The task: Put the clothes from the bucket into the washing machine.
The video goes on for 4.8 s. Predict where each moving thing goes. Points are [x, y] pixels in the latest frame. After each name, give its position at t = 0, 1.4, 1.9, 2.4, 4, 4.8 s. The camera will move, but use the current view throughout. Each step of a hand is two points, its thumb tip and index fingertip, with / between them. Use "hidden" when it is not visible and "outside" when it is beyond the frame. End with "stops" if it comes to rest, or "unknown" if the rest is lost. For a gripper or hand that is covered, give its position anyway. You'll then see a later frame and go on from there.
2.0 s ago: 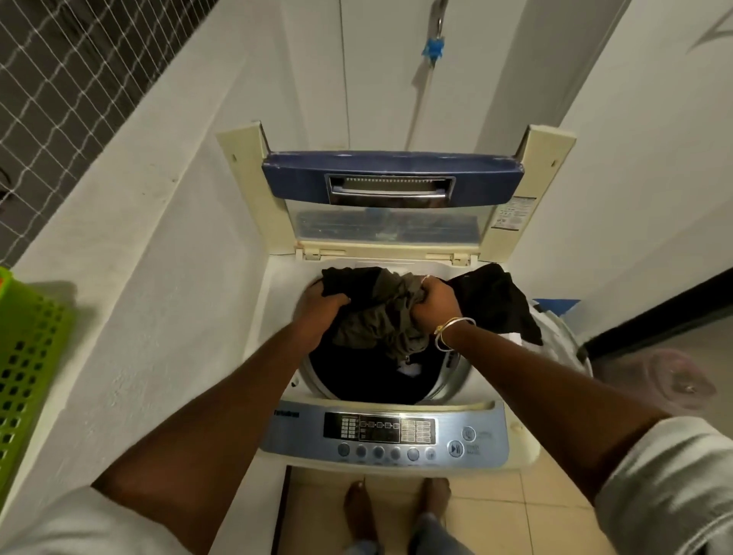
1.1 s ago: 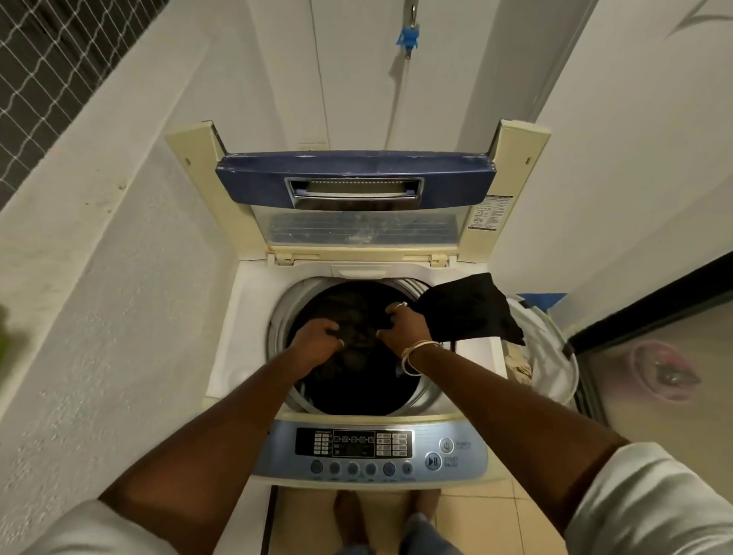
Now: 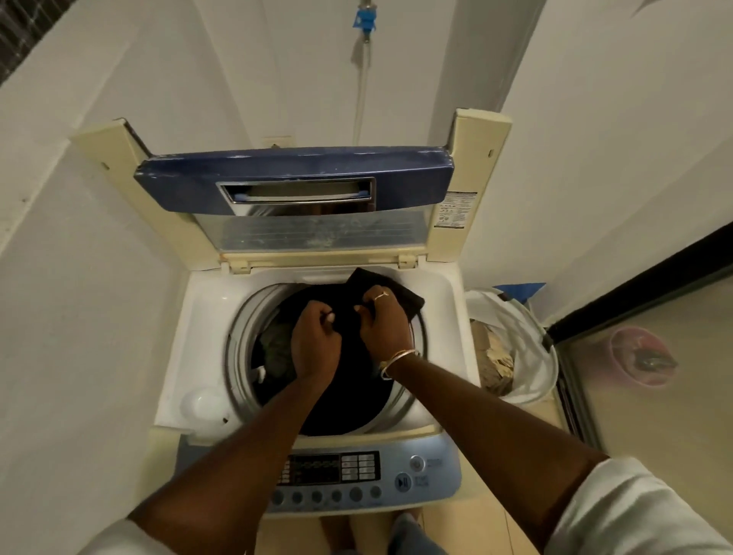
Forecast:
black garment: [357, 320] [342, 356] stops
plain beige cloth: [490, 360] [490, 360] [490, 360] [486, 341] [517, 305] [697, 253]
left hand: [325, 322]/[328, 316] [564, 310]/[552, 298] [526, 323]/[517, 312] [482, 345]/[473, 330] [513, 299]/[511, 289] [659, 219]/[654, 200]
right hand: [359, 310]/[360, 307] [569, 311]/[564, 305] [544, 322]/[547, 316] [493, 349]/[498, 335] [516, 319]/[514, 294] [660, 261]/[656, 208]

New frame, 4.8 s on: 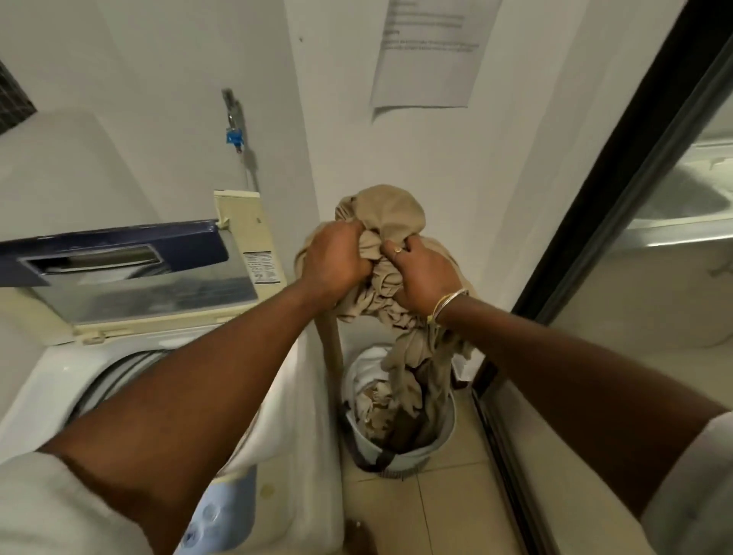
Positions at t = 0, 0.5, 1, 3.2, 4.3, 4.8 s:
plain beige cloth: [384, 275] [247, 242] outside [231, 391] [244, 384] [275, 363]
left hand: [367, 254]/[365, 240] [205, 197]/[205, 180] outside [165, 390]/[178, 380] [347, 409]/[355, 371] [356, 359]/[348, 361]
right hand: [397, 287]/[385, 248] [274, 248]/[252, 189] [54, 340]/[19, 278] [169, 420]/[180, 410] [359, 369]/[384, 388] unknown

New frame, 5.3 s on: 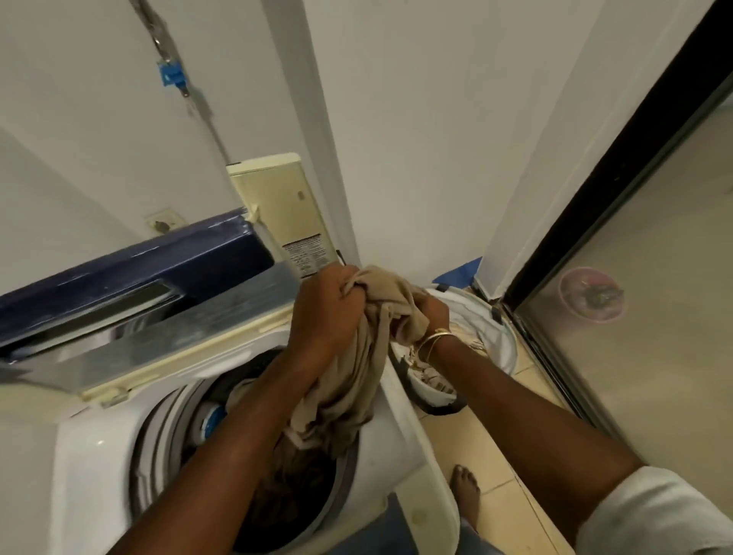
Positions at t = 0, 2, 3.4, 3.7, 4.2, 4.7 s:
plain beige cloth: [349, 360] [268, 439] [260, 441] stops
left hand: [354, 274]/[360, 294] [276, 460]/[277, 431] [484, 431]/[466, 391] [496, 364]/[476, 343] [473, 332]/[458, 316] [459, 342]/[442, 330]
right hand: [415, 300]/[413, 301] [282, 454]/[289, 435] [508, 427]/[487, 358] [512, 350]/[493, 307] [503, 325]/[493, 302] [469, 345]/[456, 317]

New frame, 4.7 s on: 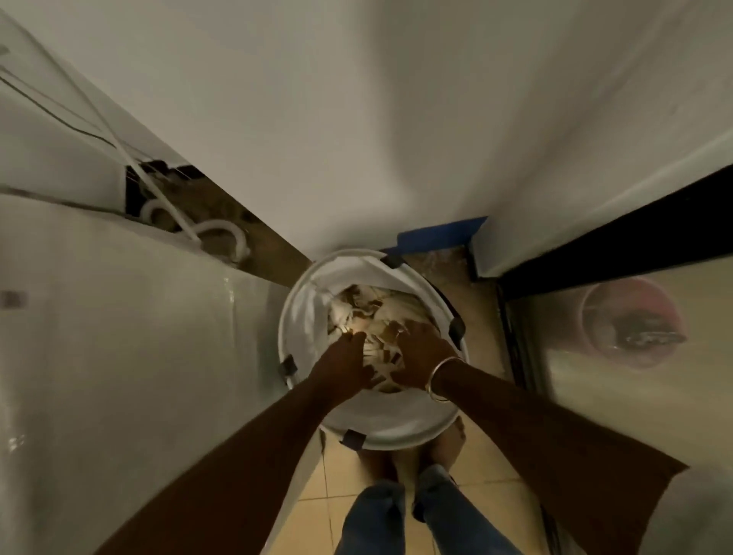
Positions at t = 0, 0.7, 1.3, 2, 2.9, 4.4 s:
cream and orange patterned sheet: [380, 332] [378, 334] [378, 339] [366, 336] [238, 447] outside
left hand: [374, 366]/[363, 334] [363, 360]/[360, 310] [364, 334]/[367, 313] [354, 331]/[351, 299] [133, 436]/[118, 314] unknown
right hand: [390, 372]/[392, 318] [384, 359]/[385, 307] [386, 330]/[384, 312] [380, 333]/[379, 306] [250, 438]/[279, 300] unknown

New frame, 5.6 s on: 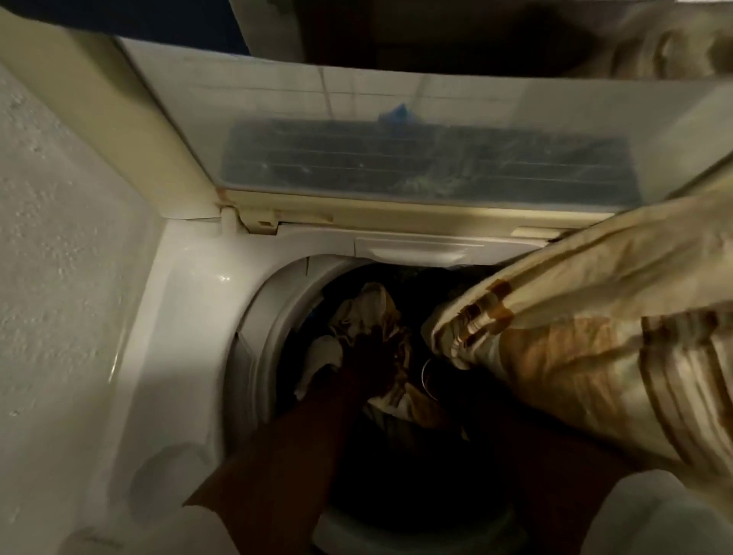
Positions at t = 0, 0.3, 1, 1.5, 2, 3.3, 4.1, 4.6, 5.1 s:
cream and orange patterned sheet: hidden hidden [718, 389] [706, 454] [670, 460] hidden [394, 355] [404, 366] [422, 361]

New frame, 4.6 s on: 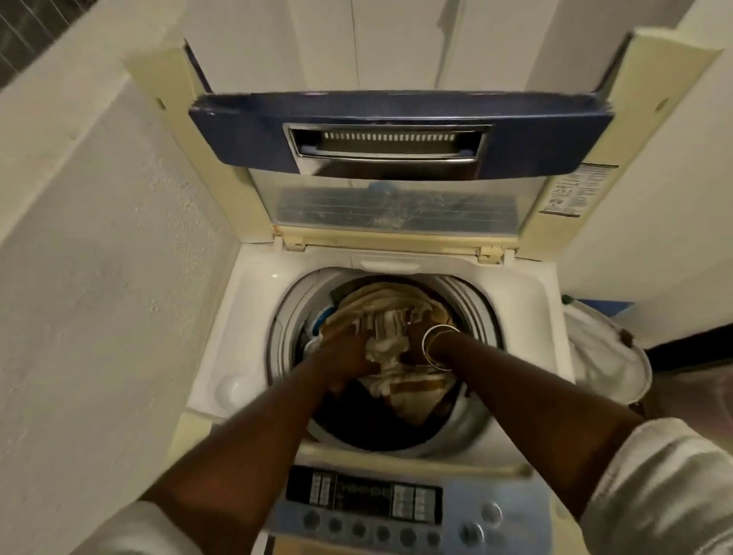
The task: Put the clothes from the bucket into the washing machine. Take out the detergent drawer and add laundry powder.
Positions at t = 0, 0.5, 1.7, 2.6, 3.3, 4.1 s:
left hand: [384, 364]/[382, 338] [423, 425]/[411, 384] [417, 452]/[407, 363] [672, 339]/[655, 302] [709, 321]/[686, 281] [517, 342]/[510, 255]
right hand: [399, 358]/[407, 324] [483, 432]/[473, 385] [466, 478]/[512, 375] outside outside [610, 362]/[648, 279]

